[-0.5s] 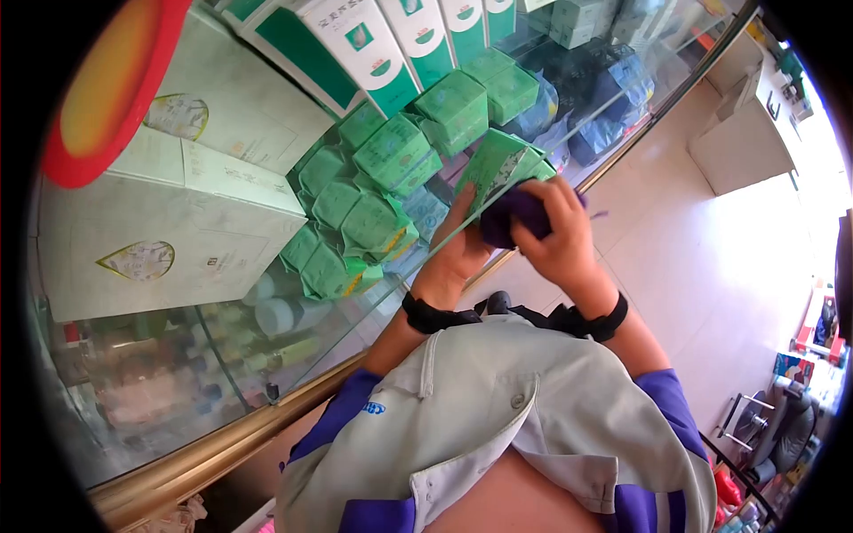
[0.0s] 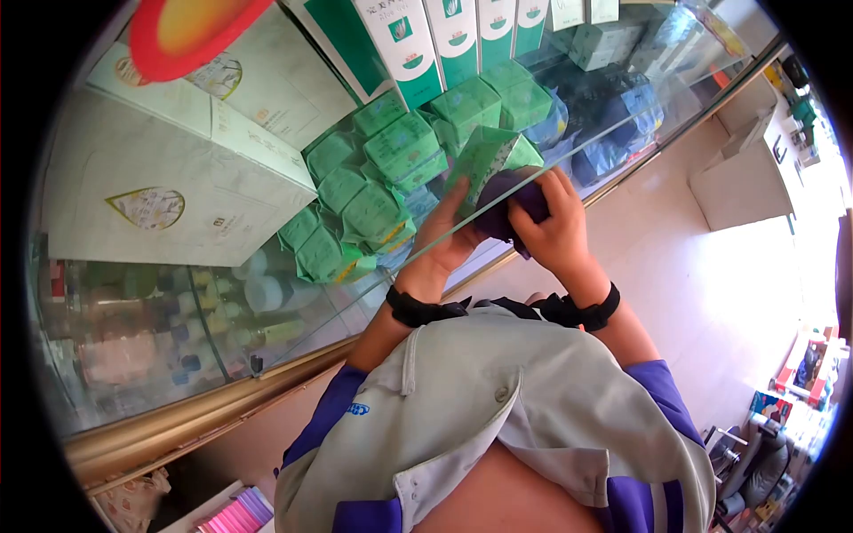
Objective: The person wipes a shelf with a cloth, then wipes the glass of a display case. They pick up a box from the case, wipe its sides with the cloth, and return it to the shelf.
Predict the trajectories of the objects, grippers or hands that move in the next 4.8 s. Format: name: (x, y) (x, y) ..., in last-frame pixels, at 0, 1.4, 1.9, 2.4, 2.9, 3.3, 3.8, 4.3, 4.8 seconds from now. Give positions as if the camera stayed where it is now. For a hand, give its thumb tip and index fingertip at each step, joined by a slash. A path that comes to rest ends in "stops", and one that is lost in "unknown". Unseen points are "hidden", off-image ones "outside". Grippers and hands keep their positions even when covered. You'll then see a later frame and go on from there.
green soft-pack box: (490, 163) (520, 175) (546, 170) (533, 192) (507, 203) (523, 206) (545, 264) (563, 288) (551, 268)
purple cloth: (509, 205) (520, 237) (592, 150) (570, 153) (546, 197) (555, 204) (579, 285) (595, 299) (577, 280)
left hand: (458, 174)/(487, 170) (486, 184)/(519, 179) (529, 165)/(541, 157) (539, 181)/(532, 167) (505, 207)/(507, 190) (513, 207)/(519, 185) (533, 274)/(538, 242) (550, 293)/(559, 269) (538, 281)/(544, 250)
right hand: (516, 201)/(521, 173) (534, 261)/(532, 229) (593, 163)/(598, 137) (578, 173)/(576, 141) (547, 211)/(549, 188) (549, 212)/(551, 194) (579, 287)/(580, 273) (593, 299)/(596, 287) (575, 284)/(577, 272)

